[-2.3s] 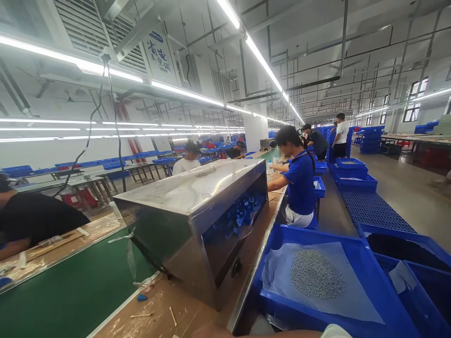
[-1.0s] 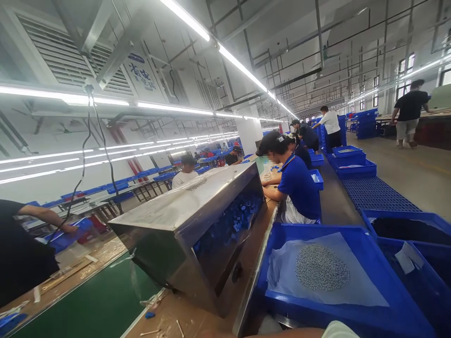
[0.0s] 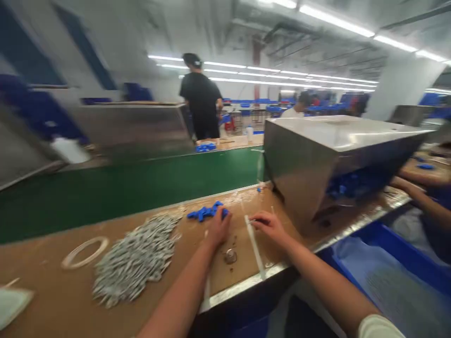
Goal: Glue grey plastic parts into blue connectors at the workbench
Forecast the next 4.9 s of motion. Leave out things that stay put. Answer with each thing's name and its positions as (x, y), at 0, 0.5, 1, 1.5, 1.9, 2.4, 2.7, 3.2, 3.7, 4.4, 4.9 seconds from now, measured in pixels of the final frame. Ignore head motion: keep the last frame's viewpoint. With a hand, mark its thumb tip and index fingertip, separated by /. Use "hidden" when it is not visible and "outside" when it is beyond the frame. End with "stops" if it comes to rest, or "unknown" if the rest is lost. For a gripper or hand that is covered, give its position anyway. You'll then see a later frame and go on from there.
blue connector: hidden (230, 220) (231, 219) (233, 221) (231, 229) (232, 228) (232, 228) (233, 233) (232, 236) (233, 199) (233, 199)
small grey plastic part: hidden (229, 240) (225, 255) (224, 255) (232, 225) (230, 223) (234, 224) (234, 230) (234, 232) hidden hidden
right hand: (250, 225)/(247, 223) (232, 236)/(230, 239) (232, 252)/(226, 257) (234, 251)/(226, 257) (237, 223)/(233, 223) (236, 224)/(229, 223) (235, 223)/(238, 227) (235, 229)/(239, 234) (239, 232)/(238, 238) (242, 205)/(248, 205) (173, 245)/(169, 251)

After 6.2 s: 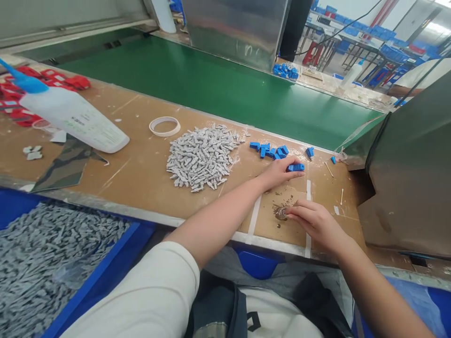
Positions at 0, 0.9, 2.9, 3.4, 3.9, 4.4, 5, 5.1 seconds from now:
blue connector: (296, 168) (290, 173) hidden (313, 162) stops
blue connector: hidden hidden (281, 155) (293, 161) (291, 159) (290, 157) (290, 165) (289, 171)
small grey plastic part: (284, 214) (307, 173) hidden hidden hidden hidden hidden hidden
small grey plastic part: hidden hidden hidden hidden hidden (286, 210) (292, 202) (305, 185)
left hand: (305, 174)/(301, 171) (301, 180)/(300, 175) (278, 168)/(280, 166) (295, 166)/(296, 163) unknown
right hand: (289, 216)/(284, 217) (313, 169)/(308, 175) (301, 157)/(300, 165) (226, 183)/(226, 183) unknown

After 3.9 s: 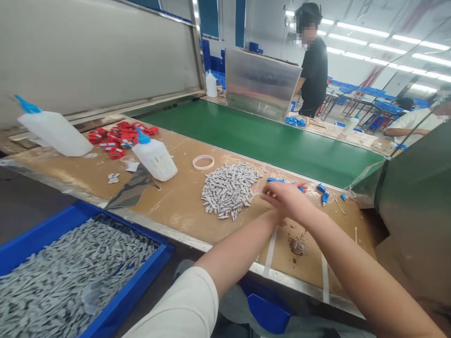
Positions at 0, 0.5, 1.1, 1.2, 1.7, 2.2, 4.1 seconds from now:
blue connector: (305, 194) (304, 192) (304, 199) (303, 204) (301, 209) (301, 211) (317, 200)
small grey plastic part: hidden (304, 242) (309, 233) (319, 218) (312, 210) (310, 212) hidden

